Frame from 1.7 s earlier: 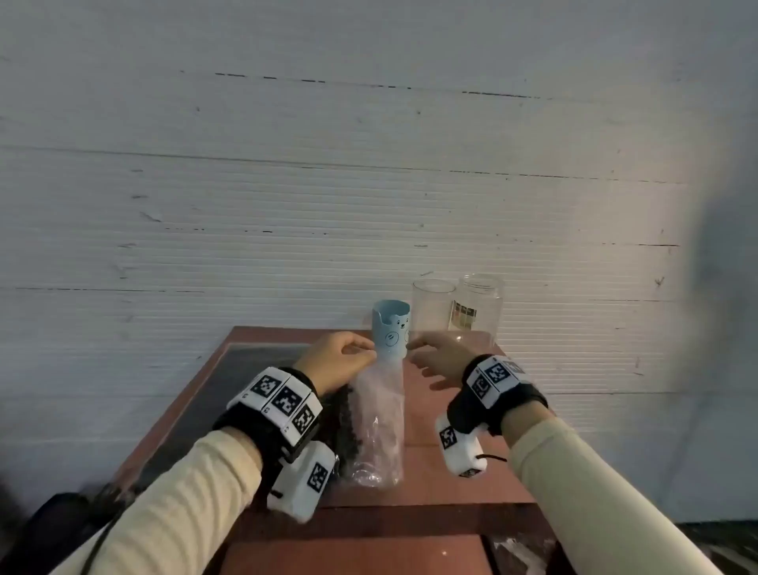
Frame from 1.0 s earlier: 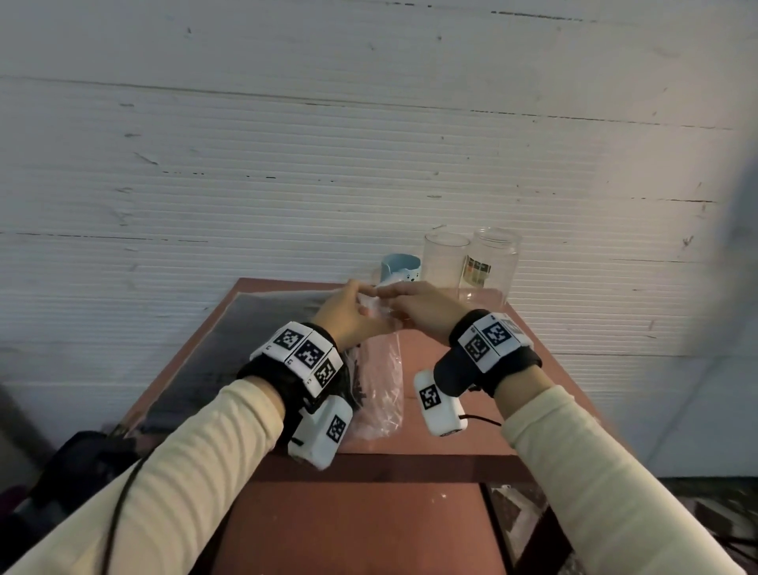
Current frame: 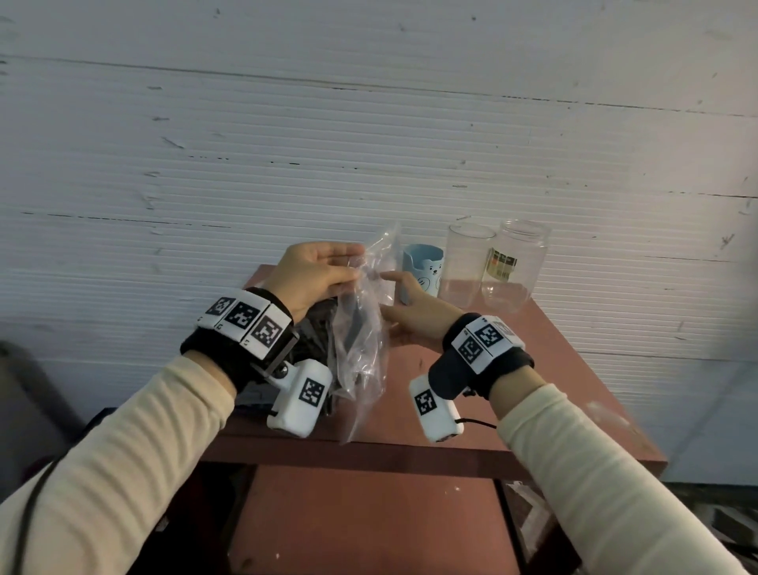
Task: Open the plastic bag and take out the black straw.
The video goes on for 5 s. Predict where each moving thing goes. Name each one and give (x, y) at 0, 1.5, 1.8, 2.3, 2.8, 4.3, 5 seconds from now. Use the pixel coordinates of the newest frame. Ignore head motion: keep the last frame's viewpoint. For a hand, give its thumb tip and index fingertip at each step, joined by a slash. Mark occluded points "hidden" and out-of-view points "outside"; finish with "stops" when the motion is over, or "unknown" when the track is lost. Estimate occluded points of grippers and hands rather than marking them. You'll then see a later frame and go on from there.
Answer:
clear plastic bag of black straws: (326, 346) (352, 367) (348, 372) (364, 377) (363, 382) (350, 375) (350, 378)
left hand: (358, 273)/(365, 252) (412, 292)/(405, 276) (413, 298)/(401, 285) (441, 286)/(431, 293) (443, 312)/(443, 316) (379, 352)/(382, 297) (353, 347)/(369, 311)
right hand: (369, 311)/(379, 279) (416, 287)/(422, 283) (423, 290)/(427, 292) (439, 302)/(446, 301) (445, 325)/(448, 320) (484, 373)/(468, 317) (476, 345)/(461, 332)

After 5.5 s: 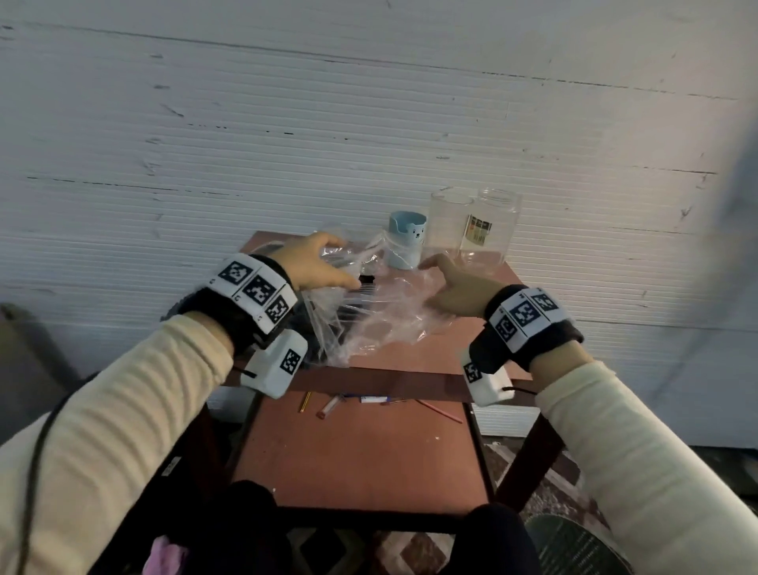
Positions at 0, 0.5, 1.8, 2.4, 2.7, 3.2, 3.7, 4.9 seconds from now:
clear plastic bag of black straws: (338, 308) (326, 301) (354, 260) (360, 261) (362, 268) (356, 291) (362, 302) (367, 310)
left hand: (358, 282)/(344, 239) (315, 265)/(327, 232) (343, 209)/(340, 172) (328, 175)/(326, 177) (323, 176)/(332, 171) (320, 206)/(344, 212) (346, 251)/(345, 248) (350, 306)/(332, 289)
right hand: (425, 304)/(420, 268) (378, 287)/(385, 261) (398, 204)/(401, 180) (404, 187)/(410, 169) (410, 190)/(405, 192) (401, 223)/(392, 217) (416, 254)/(405, 251) (414, 321)/(433, 337)

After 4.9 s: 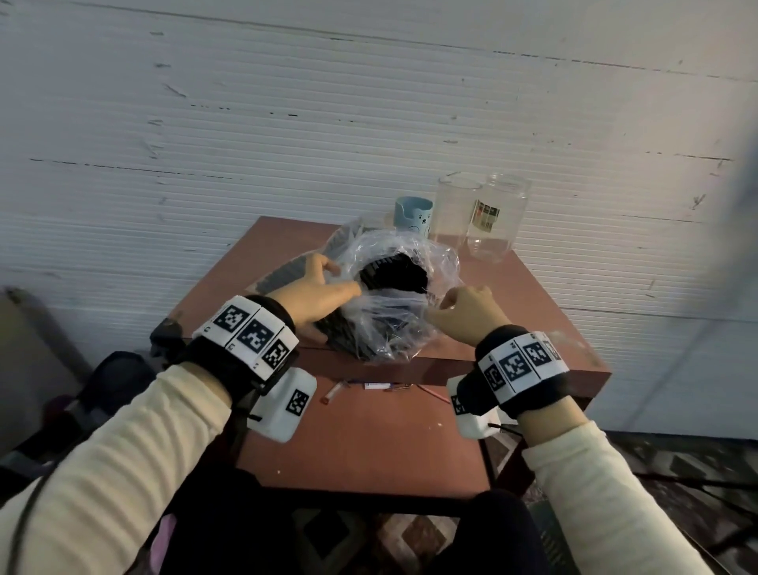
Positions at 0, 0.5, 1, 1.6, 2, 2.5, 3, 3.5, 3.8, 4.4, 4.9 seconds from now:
clear plastic bag of black straws: (373, 294) (371, 275) (377, 279) (378, 248) (364, 215) (347, 229) (349, 231) (361, 241) (359, 251) (366, 266) (358, 271)
left hand: (356, 290)/(338, 273) (344, 278)/(339, 244) (365, 283)/(343, 257) (367, 275)/(343, 216) (363, 235)/(343, 202) (340, 249)/(297, 208) (317, 244)/(302, 194) (311, 240)/(323, 215) (312, 170)/(317, 160) (316, 173)/(333, 173) (331, 196)/(331, 197)
right hand: (420, 306)/(439, 323) (414, 285)/(430, 257) (419, 295)/(427, 281) (424, 258)/(422, 231) (429, 206)/(424, 156) (404, 198)/(401, 165) (401, 162)/(403, 191) (417, 185)/(417, 169) (418, 195)/(400, 179) (410, 187)/(401, 190) (378, 192)/(383, 197)

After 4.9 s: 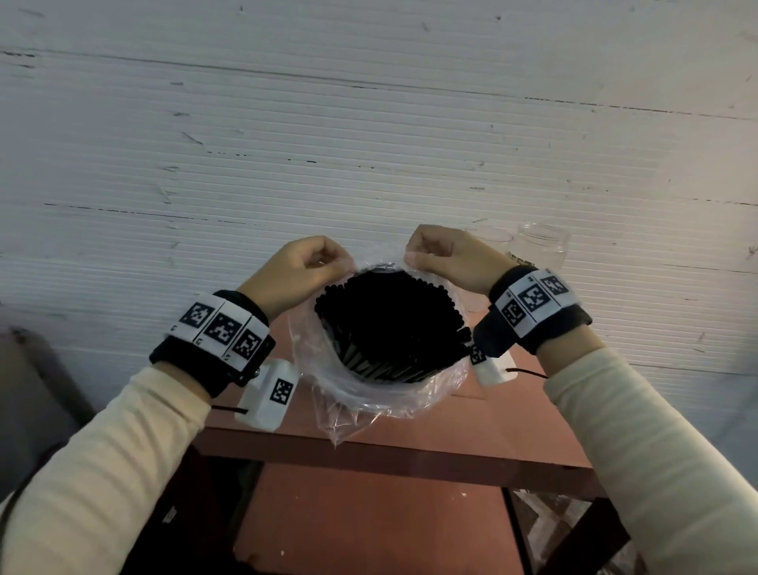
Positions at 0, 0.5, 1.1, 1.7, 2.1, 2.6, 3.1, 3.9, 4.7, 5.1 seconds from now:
clear plastic bag of black straws: (381, 346) (382, 348) (385, 348) (377, 315) (372, 321) (383, 323) (389, 321) (326, 296) (330, 308) (330, 308)
blue bear cup: (445, 272) (445, 272) (445, 272) (445, 272) (445, 272) (445, 272) (445, 272) (445, 272) (428, 276) (426, 275)
left hand: (352, 262)/(352, 263) (338, 278)/(360, 281) (328, 290)/(345, 276) (317, 286)/(317, 256) (334, 287)/(325, 251) (360, 290)/(357, 250) (340, 303)/(355, 252) (334, 255)/(349, 225) (358, 287)/(359, 267) (360, 291)/(360, 269)
right hand: (404, 255)/(410, 261) (409, 257)/(411, 264) (444, 314)/(429, 271) (433, 267)/(419, 262) (369, 266)/(373, 222) (365, 274)/(363, 228) (393, 257)/(378, 228) (390, 248)/(378, 251) (421, 269)/(458, 267) (420, 260)/(454, 250)

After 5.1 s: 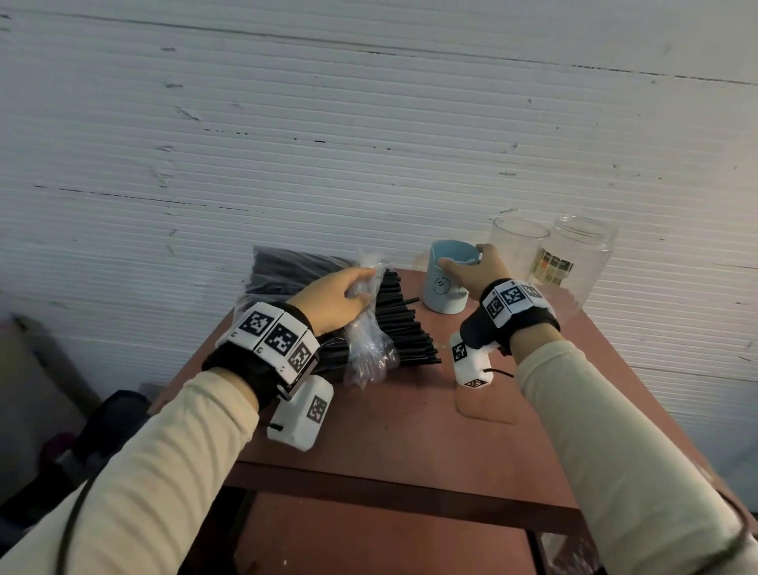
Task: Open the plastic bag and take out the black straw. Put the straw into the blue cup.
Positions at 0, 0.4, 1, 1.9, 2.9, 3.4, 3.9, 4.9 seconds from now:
clear plastic bag of black straws: (338, 314) (337, 313) (348, 326) (345, 318) (338, 319) (341, 318) (319, 318) (319, 318)
blue bear cup: (449, 276) (489, 301) (529, 340) (548, 333) stops
thick bunch of black straws: hidden hidden hidden (386, 300) (412, 312) (416, 296) (483, 282) (569, 351)
left hand: (373, 293)/(373, 267) (374, 300)/(374, 271) (364, 298)/(381, 270) (351, 272)/(373, 255) (360, 291)/(367, 255) (361, 291)/(363, 251) (486, 319)/(468, 254) (639, 368)/(592, 341)
right hand: (441, 258)/(479, 245) (481, 282)/(515, 261) (515, 295)/(554, 263) (386, 299)/(380, 285) (429, 302)/(423, 292) (440, 278)/(435, 274) (498, 268)/(487, 258) (579, 286)/(565, 271)

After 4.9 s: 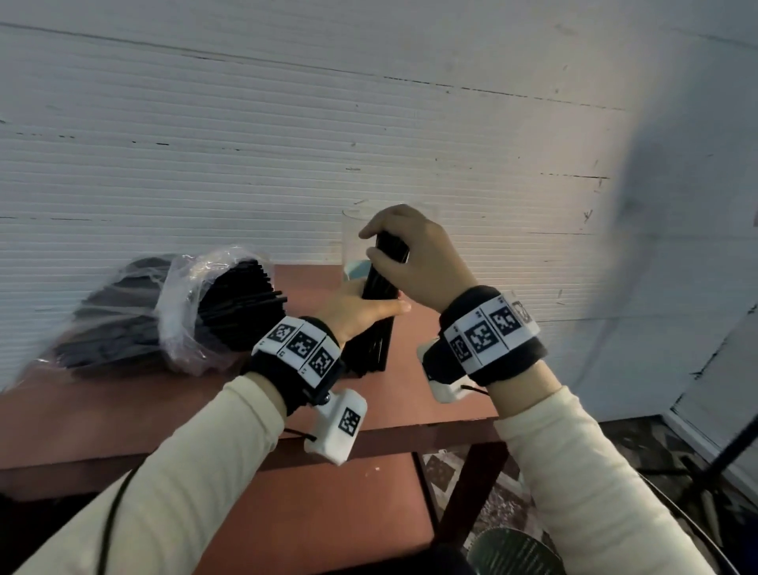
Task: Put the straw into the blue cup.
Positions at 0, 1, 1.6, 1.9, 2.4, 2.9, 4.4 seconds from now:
clear plastic bag of black straws: (166, 314) (166, 314) (166, 314) (166, 314) (166, 314) (166, 314) (204, 297)
blue bear cup: (359, 280) (359, 280) (372, 300) (393, 312) stops
thick bunch of black straws: (379, 302) (390, 302) (469, 197) (438, 200) (398, 261) (385, 264) (380, 266)
left hand: (423, 305)/(404, 294) (421, 340)/(414, 335) (394, 302)/(346, 257) (405, 318)/(393, 286) (415, 320)/(396, 283) (413, 321)/(404, 289) (208, 258)/(222, 232)
right hand: (374, 249)/(363, 238) (357, 290)/(363, 285) (442, 172)/(453, 178) (415, 178)/(427, 182) (374, 255)/(393, 257) (381, 244)/(395, 240) (229, 285)/(223, 274)

